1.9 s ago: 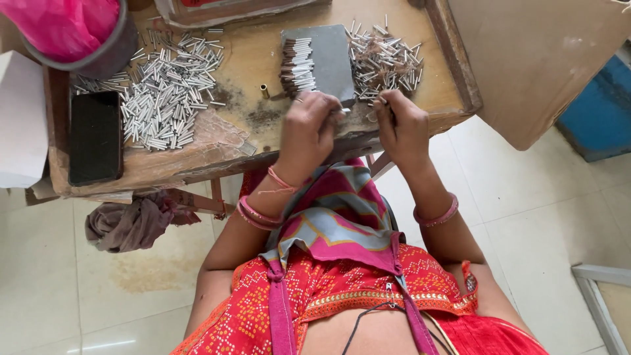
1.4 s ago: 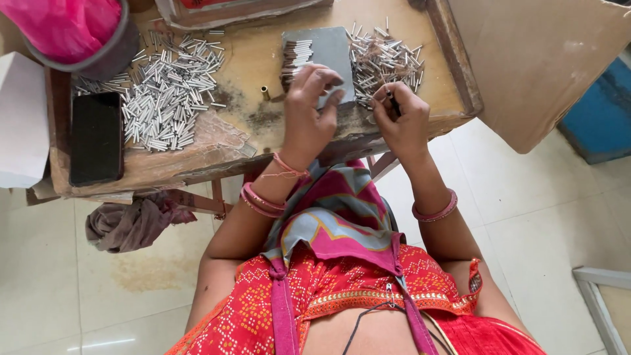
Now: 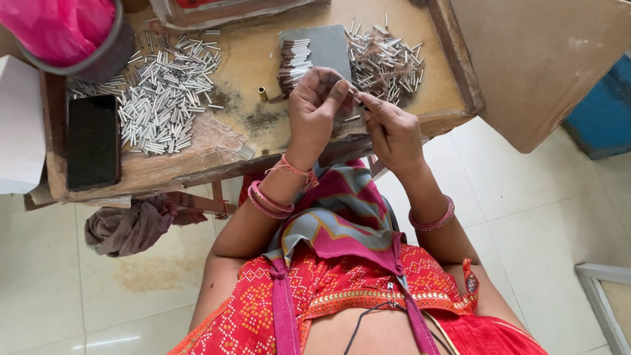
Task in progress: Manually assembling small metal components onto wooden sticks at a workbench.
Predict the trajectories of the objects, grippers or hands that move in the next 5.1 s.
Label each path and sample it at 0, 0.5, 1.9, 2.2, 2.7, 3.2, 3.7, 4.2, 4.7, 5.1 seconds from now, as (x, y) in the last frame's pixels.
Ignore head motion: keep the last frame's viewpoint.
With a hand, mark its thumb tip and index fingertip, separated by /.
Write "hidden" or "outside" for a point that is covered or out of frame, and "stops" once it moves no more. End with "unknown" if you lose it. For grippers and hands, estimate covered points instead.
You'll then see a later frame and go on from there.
black-handled needle tool: (367, 111) (369, 118) (384, 143) (386, 152) (382, 147) (357, 117) (384, 108) (362, 128) (383, 143) (387, 148)
metal ferrule with bristles: (353, 93) (350, 100) (370, 126) (369, 133) (367, 134) hidden hidden hidden hidden hidden
metal ferrule with bristles: hidden hidden hidden hidden hidden (346, 113) (367, 106) (348, 112) (355, 125) (366, 136)
left hand: (343, 82)/(341, 81) (341, 92)/(344, 91) (360, 128)/(358, 122) (362, 132)/(360, 127) (364, 131)/(357, 124) (297, 72)/(294, 65) (356, 120)/(365, 104) (346, 111)/(343, 109) (350, 122)/(347, 117) (358, 130)/(355, 128)
right hand: (368, 110)/(362, 90) (373, 120)/(364, 97) (370, 134)/(374, 131) (367, 145)/(369, 140) (368, 138)/(368, 136) (356, 121)/(359, 115) (374, 116)/(366, 115) (363, 130)/(357, 111) (365, 135)/(361, 125) (370, 139)/(372, 138)

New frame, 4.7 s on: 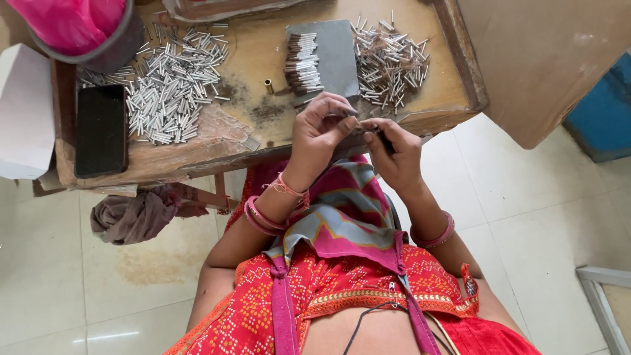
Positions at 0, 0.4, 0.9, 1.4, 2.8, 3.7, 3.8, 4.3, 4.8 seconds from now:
black-handled needle tool: (385, 141) (389, 145) (383, 147) (387, 153) (364, 104) (395, 132) (396, 134) (386, 144) (394, 144)
metal ferrule with bristles: (358, 122) (369, 134) (364, 133) (367, 139) hidden hidden hidden hidden hidden
metal ferrule with bristles: hidden hidden hidden hidden (359, 86) (371, 117) (372, 119) (368, 124) (371, 129)
left hand: (353, 119)/(350, 114) (361, 127)/(358, 125) (361, 126)/(360, 123) (363, 130)/(360, 128) (354, 81)/(352, 81) (364, 113)/(363, 108) (363, 112)/(364, 108) (363, 114)/(364, 113) (368, 123)/(365, 119)
right hand: (367, 133)/(364, 123) (372, 137)/(375, 136) (368, 141)/(368, 140) (372, 141)/(375, 142) (369, 101)/(364, 83) (374, 124)/(380, 123) (373, 126)/(380, 124) (370, 134)/(373, 131) (374, 134)/(378, 133)

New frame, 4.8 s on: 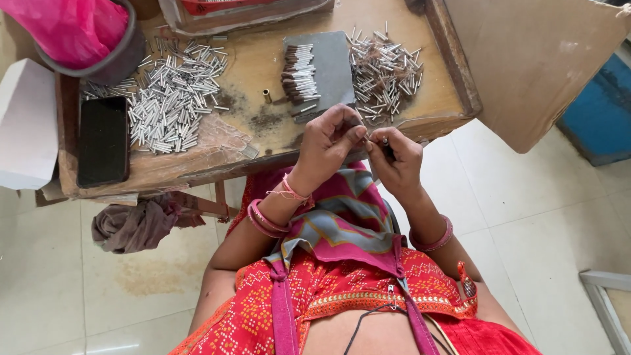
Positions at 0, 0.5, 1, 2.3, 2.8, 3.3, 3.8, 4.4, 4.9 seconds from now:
black-handled needle tool: (388, 150) (387, 128) (386, 107) (364, 128) (387, 145) (394, 121) (357, 129) (368, 119) (353, 135)
metal ferrule with bristles: (366, 136) (315, 87) hidden hidden hidden hidden hidden hidden hidden
metal ferrule with bristles: hidden hidden (361, 98) (349, 113) (365, 131) (353, 124) hidden hidden hidden
left hand: (363, 130)/(359, 127) (316, 88)/(309, 85) (355, 98)/(350, 83) (343, 104)/(339, 100) (357, 124)/(357, 121) (349, 129)/(349, 119) (297, 76)/(296, 69) (341, 126)/(349, 109) (335, 117)/(334, 116)
right hand: (369, 141)/(373, 140) (366, 112)/(368, 105) (368, 102)/(371, 98) (366, 125)/(357, 108) (369, 135)/(375, 132) (378, 123)/(373, 128) (348, 122)/(353, 118) (362, 123)/(356, 116) (354, 133)/(347, 106)

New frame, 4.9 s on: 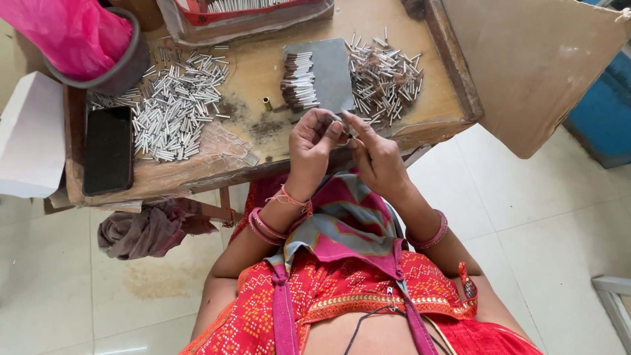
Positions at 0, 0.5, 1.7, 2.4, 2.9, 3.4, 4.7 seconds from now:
black-handled needle tool: (354, 141) (378, 148) (385, 159) (391, 132) (396, 114) (364, 112) (392, 156)
metal ferrule with bristles: (338, 120) (354, 133) (364, 147) hidden hidden hidden hidden
metal ferrule with bristles: hidden hidden hidden hidden (371, 107) (350, 88) (370, 143)
left hand: (336, 123)/(336, 121) (350, 133)/(348, 130) (360, 143)/(357, 138) (302, 81)/(297, 74) (358, 102)/(357, 91) (347, 88)/(347, 86) (364, 135)/(362, 133)
right hand: (355, 138)/(348, 112) (362, 141)/(360, 136) (369, 150)/(372, 151) (373, 121)/(371, 115) (375, 111)/(378, 105) (369, 111)/(358, 90) (372, 146)/(377, 147)

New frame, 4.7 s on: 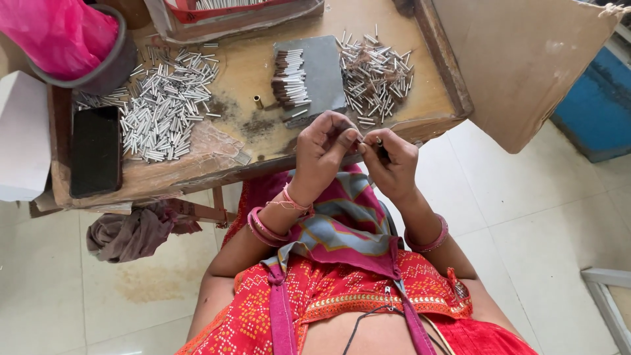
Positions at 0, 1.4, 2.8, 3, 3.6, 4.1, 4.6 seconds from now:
black-handled needle tool: (383, 152) hidden (356, 133) (370, 144) (382, 148) (381, 151) hidden
metal ferrule with bristles: (360, 139) (297, 82) hidden hidden hidden hidden hidden
metal ferrule with bristles: hidden (361, 122) (344, 116) (343, 120) (357, 135) (357, 140) hidden
left hand: (354, 132)/(352, 130) (299, 82)/(293, 78) (347, 121)/(345, 121) (340, 119)/(341, 114) (349, 128)/(348, 125) (352, 137)/(351, 129) (290, 82)/(291, 74)
right hand: (362, 143)/(367, 143) (371, 123)/(373, 118) (355, 131)/(349, 102) (356, 134)/(351, 117) (362, 141)/(368, 139) (361, 146)/(363, 147) (363, 124)/(368, 119)

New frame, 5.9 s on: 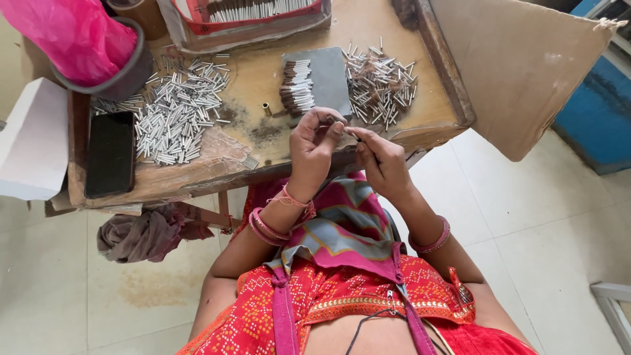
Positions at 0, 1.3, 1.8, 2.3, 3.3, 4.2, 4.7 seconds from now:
black-handled needle tool: (361, 144) (381, 152) (373, 144) (364, 136) (371, 153) (375, 169) (375, 166)
metal ferrule with bristles: (343, 128) (358, 146) hidden hidden hidden hidden hidden
metal ferrule with bristles: hidden hidden (320, 134) (346, 123) (353, 138) (355, 152) (357, 153)
left hand: (338, 122)/(337, 120) (352, 145)/(350, 139) (292, 92)/(288, 85) (344, 128)/(341, 126) (347, 139)/(345, 136) (350, 146)/(348, 143) (353, 148)/(349, 145)
right hand: (361, 142)/(352, 124) (362, 146)/(365, 145) (325, 140)/(332, 137) (348, 131)/(351, 126) (353, 143)/(355, 137) (356, 161)/(358, 159) (359, 157)/(362, 156)

